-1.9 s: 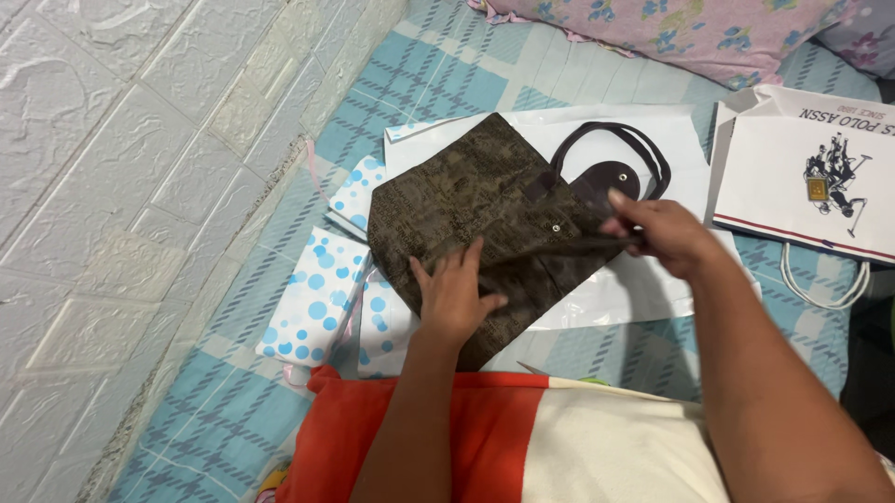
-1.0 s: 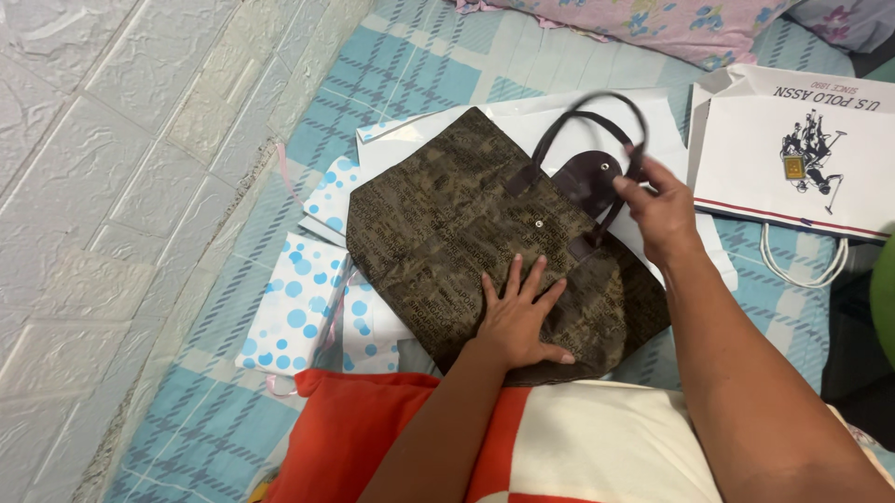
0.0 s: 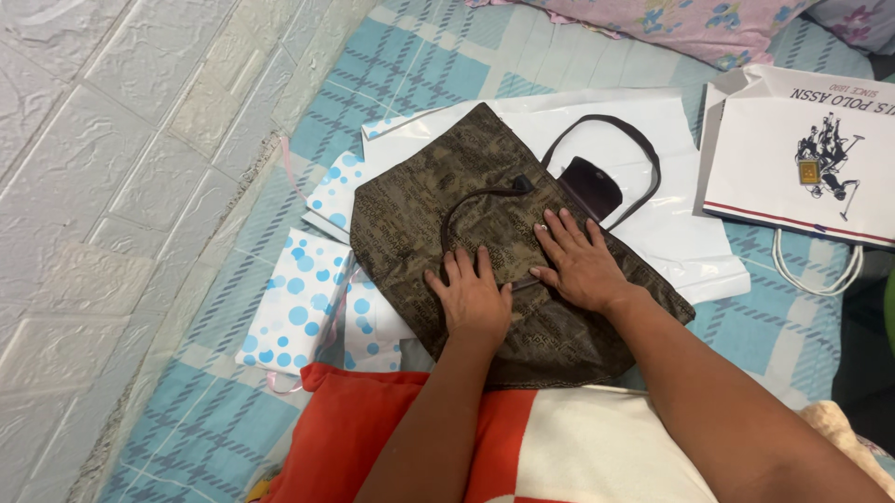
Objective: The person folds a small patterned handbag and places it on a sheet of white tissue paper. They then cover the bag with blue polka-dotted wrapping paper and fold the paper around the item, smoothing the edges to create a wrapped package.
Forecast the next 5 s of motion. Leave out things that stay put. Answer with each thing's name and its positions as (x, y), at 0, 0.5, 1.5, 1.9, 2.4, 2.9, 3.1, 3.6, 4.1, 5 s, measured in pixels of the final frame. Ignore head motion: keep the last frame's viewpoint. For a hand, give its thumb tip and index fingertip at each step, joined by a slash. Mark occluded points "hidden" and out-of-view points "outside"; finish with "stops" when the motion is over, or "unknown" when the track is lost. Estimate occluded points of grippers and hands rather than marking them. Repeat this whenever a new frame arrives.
left hand: (506, 285)/(478, 248) (506, 286)/(479, 250) (505, 285)/(478, 249) (504, 285)/(477, 249) (504, 286)/(477, 250) (509, 285)/(486, 243) (504, 277)/(472, 223) (513, 284)/(496, 247) (528, 312)/(498, 258) (508, 293)/(499, 257)
right hand: (534, 271)/(538, 225) (535, 273)/(541, 226) (594, 208)/(611, 171) (605, 208)/(620, 180) (623, 197)/(653, 180) (575, 230)/(545, 226) (565, 256)/(534, 249) (531, 232)/(519, 190) (514, 238)/(511, 188) (594, 385)/(547, 326)

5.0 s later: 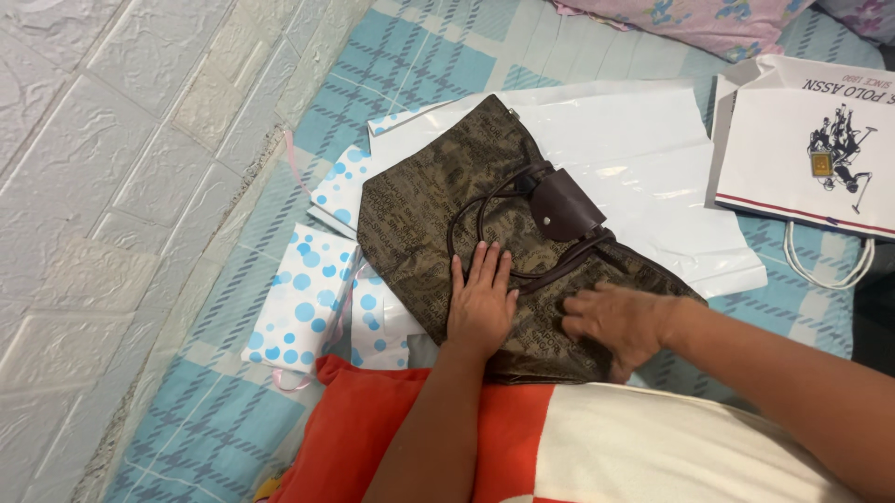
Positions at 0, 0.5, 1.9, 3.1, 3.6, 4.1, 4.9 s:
brown patterned handbag: (506, 249) (507, 246) (505, 248) (478, 228) (474, 222) (475, 221) (509, 196)
left hand: (514, 289)/(505, 253) (512, 290)/(524, 259) (533, 306)/(540, 257) (509, 307)/(508, 271) (437, 245)/(442, 236) (524, 259)/(503, 222) (529, 284)/(547, 236)
right hand: (603, 382)/(554, 323) (572, 246)/(585, 180) (569, 241)/(596, 202) (595, 190)/(579, 188) (571, 207)/(581, 169) (562, 240)/(543, 196) (621, 184)/(635, 176)

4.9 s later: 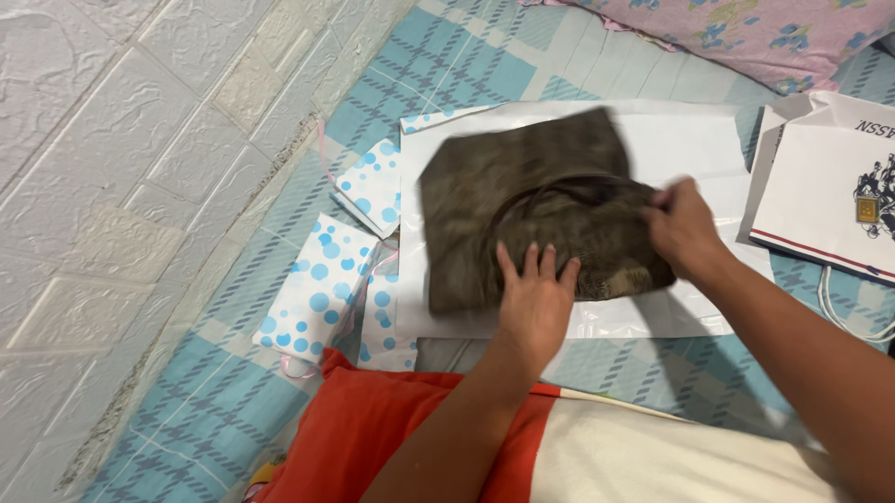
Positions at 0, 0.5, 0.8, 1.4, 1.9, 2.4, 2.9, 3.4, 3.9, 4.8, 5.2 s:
brown patterned handbag: (534, 212) (547, 212) (546, 213) (551, 211) (551, 213) (510, 220) (500, 216) stops
left hand: (547, 304)/(571, 257) (553, 293)/(550, 253) (566, 289)/(553, 245) (570, 285)/(579, 242) (561, 276)/(554, 240) (536, 272)/(544, 239) (500, 253)/(505, 230) (523, 320)/(515, 273) (490, 319)/(504, 286) (484, 300)/(507, 244) (483, 302)/(503, 256)
right hand: (650, 212)/(665, 205) (564, 308)/(569, 314) (645, 233)/(678, 215) (631, 249)/(628, 207) (632, 248)/(626, 213) (532, 267)/(514, 213) (501, 287)/(495, 270) (530, 333)/(511, 287) (540, 356)/(518, 281) (542, 289)/(539, 277) (538, 303)/(535, 287)

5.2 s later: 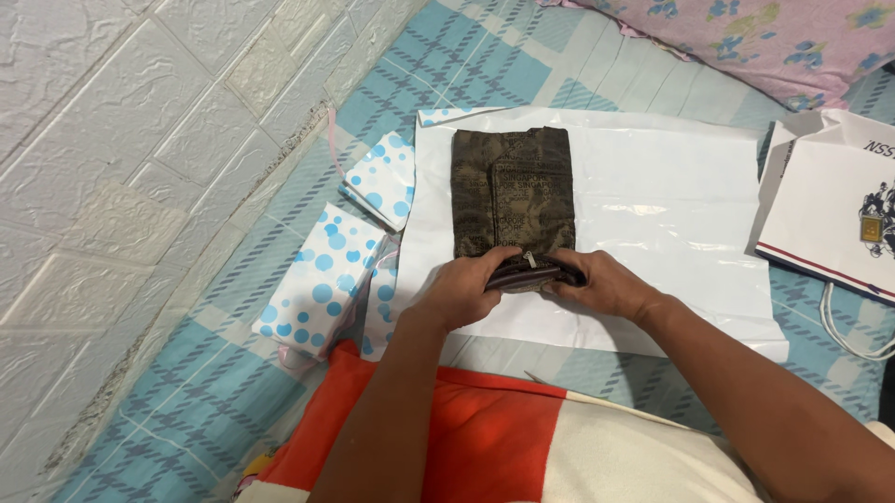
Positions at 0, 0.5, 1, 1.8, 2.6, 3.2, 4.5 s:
brown patterned handbag: (515, 207) (565, 216) (560, 260) (552, 268) (549, 271) (556, 270) (527, 264)
left hand: (492, 296)/(514, 252) (476, 249)/(454, 200) (479, 265)/(453, 207) (519, 270)/(512, 226) (520, 298)/(524, 263) (558, 301)/(548, 251) (569, 291)/(577, 247)
right hand: (546, 300)/(542, 284) (537, 295)/(542, 286) (534, 290)/(532, 260) (593, 260)/(606, 252) (585, 259)/(584, 231) (638, 274)/(688, 255) (575, 278)/(609, 226)

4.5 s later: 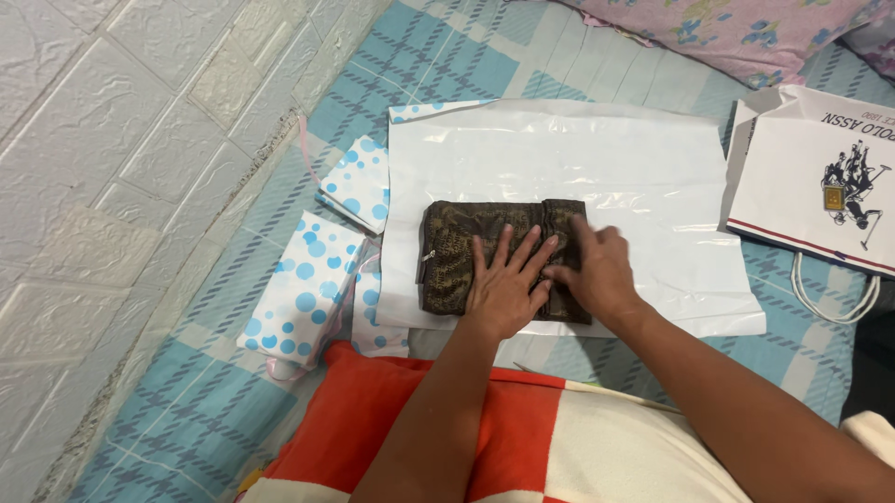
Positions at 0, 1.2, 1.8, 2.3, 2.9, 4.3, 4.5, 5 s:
brown patterned handbag: (505, 260) (514, 248) (511, 248) (500, 238) (492, 238) (561, 260) (569, 258) (546, 287)
left hand: (548, 284)/(553, 240) (546, 285)/(540, 226) (546, 278)/(535, 224) (542, 287)/(531, 224) (480, 259)/(433, 229) (574, 285)/(510, 205) (572, 289)/(528, 236) (534, 294)/(530, 252)
right hand: (553, 271)/(583, 216) (563, 256)/(582, 214) (544, 281)/(552, 197) (514, 289)/(516, 208) (508, 287)/(507, 208) (583, 189)/(603, 188) (610, 177)/(624, 188) (550, 315)/(572, 278)

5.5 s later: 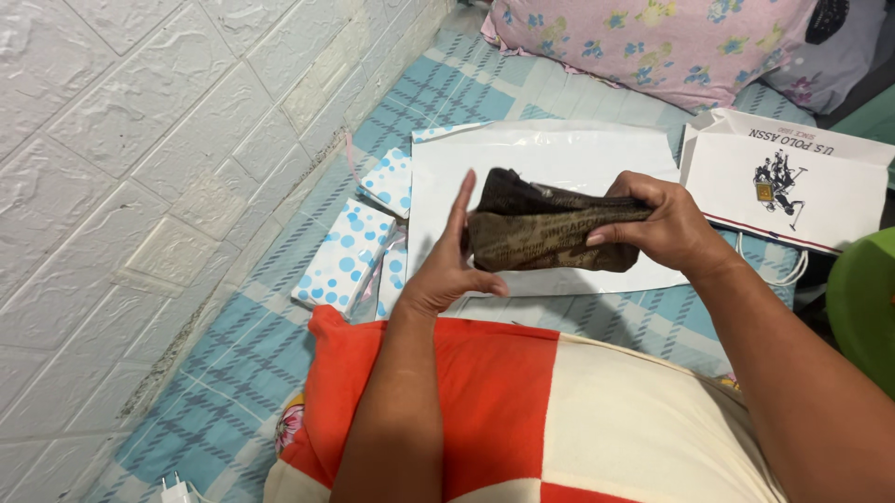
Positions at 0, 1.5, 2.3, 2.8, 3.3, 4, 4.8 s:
brown patterned handbag: (555, 226) (539, 236) (527, 247) (522, 242) (531, 204) (532, 228) (571, 190)
left hand: (509, 290)/(473, 171) (553, 258)/(542, 223) (506, 218)/(494, 204) (505, 207)/(477, 193) (534, 225)/(537, 215) (521, 209)/(511, 192) (590, 251)/(570, 224)
right hand: (589, 239)/(605, 220) (552, 194)/(553, 203) (542, 214)/(546, 182) (520, 272)/(542, 186) (551, 212)/(577, 197) (547, 240)/(579, 212) (597, 185)/(607, 191)

